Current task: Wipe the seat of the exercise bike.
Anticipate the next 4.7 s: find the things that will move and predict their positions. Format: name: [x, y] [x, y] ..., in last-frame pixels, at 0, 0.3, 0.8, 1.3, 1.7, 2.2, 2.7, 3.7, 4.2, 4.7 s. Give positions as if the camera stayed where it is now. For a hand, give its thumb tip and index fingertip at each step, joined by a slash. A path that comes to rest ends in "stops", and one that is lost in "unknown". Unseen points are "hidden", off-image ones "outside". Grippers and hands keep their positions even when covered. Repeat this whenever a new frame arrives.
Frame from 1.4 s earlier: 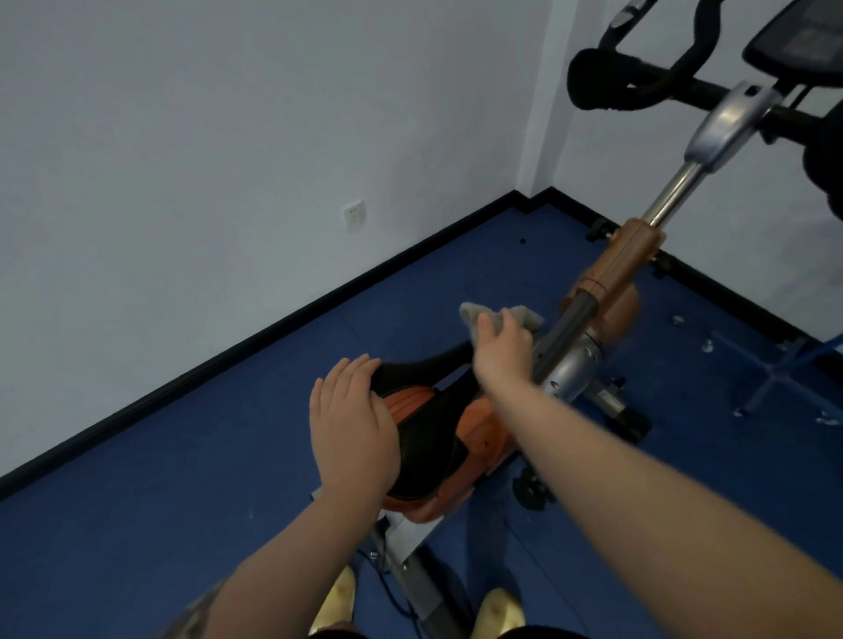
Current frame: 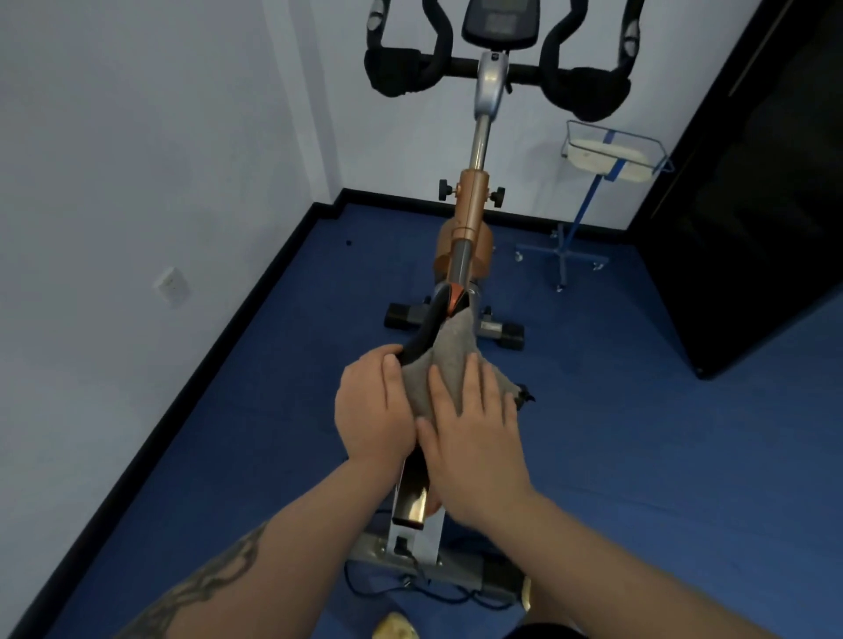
grey rag: [452, 362] [448, 364] [497, 390] [477, 361] [460, 331] [413, 338] [377, 376] [384, 454] [339, 412] [374, 431]
left hand: [383, 357]/[402, 348] [389, 369]/[402, 349] [390, 371]/[401, 349] [388, 371]/[400, 349] [391, 373]/[399, 350] [427, 377]/[347, 390] [483, 385]/[361, 419] [491, 390]/[436, 398] [482, 398]/[447, 401] [480, 393]/[449, 395]
right hand: [422, 414]/[439, 364] [435, 411]/[443, 366] [477, 400]/[506, 376] [483, 360]/[478, 359] [449, 344]/[476, 308] [415, 342]/[386, 350] [372, 368]/[346, 380] [393, 461]/[399, 469] [340, 395]/[335, 400] [388, 456]/[377, 462]

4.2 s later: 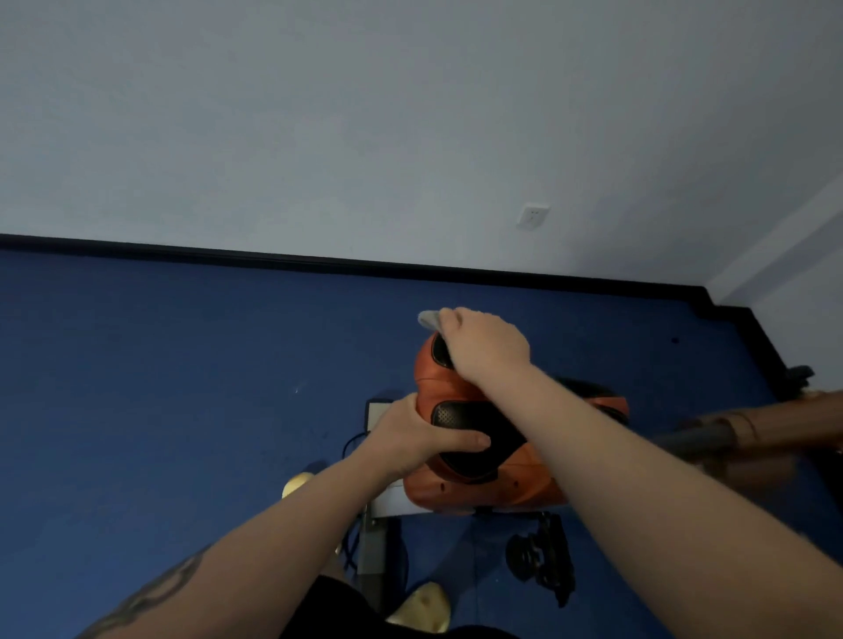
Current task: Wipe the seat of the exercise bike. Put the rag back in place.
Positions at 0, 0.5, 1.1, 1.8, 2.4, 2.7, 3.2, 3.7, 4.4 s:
grey rag: [437, 323] [421, 343] [424, 337] [420, 338] [438, 328] [493, 334] [593, 370] [536, 367] [511, 568]
left hand: [485, 444]/[474, 412] [488, 439]/[478, 409] [484, 443]/[476, 412] [486, 442]/[475, 410] [489, 438]/[433, 332] [477, 333]/[480, 323] [489, 354]/[503, 323] [479, 322]/[505, 334] [505, 555]/[561, 522]
right hand: [448, 314]/[448, 320] [399, 354]/[401, 359] [422, 338]/[410, 332] [410, 359]/[411, 348] [449, 321]/[448, 320] [492, 341]/[496, 327] [584, 363]/[589, 364] [484, 359]/[526, 344] [543, 531]/[536, 523]

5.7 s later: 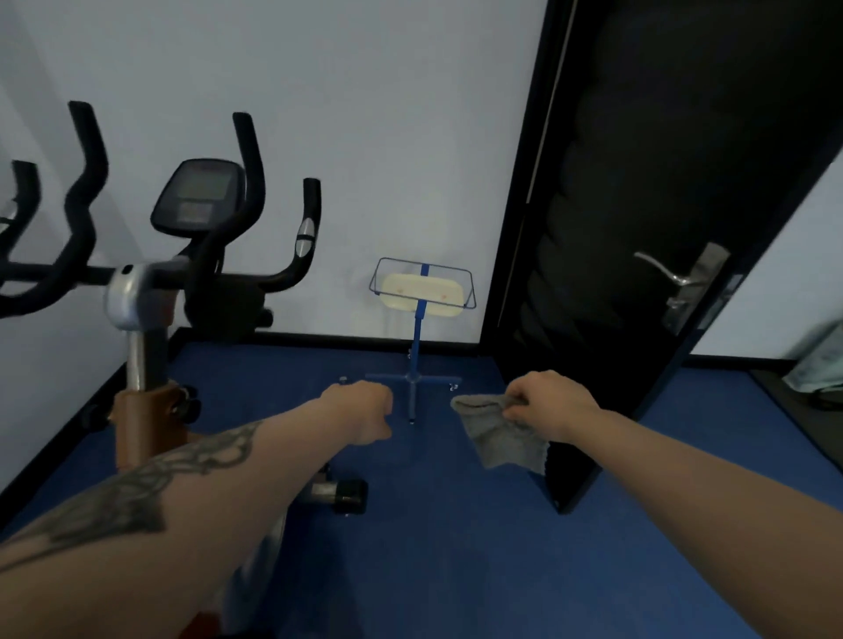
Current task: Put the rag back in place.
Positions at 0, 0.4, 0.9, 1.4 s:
grey rag: [502, 430] [507, 333] [484, 279] [438, 257]
left hand: [385, 428]/[384, 420] [432, 329]/[430, 326] [437, 280]/[433, 285] [400, 258]/[399, 262]
right hand: [502, 409]/[502, 404] [509, 307]/[509, 311] [487, 262]/[484, 268] [445, 248]/[440, 253]

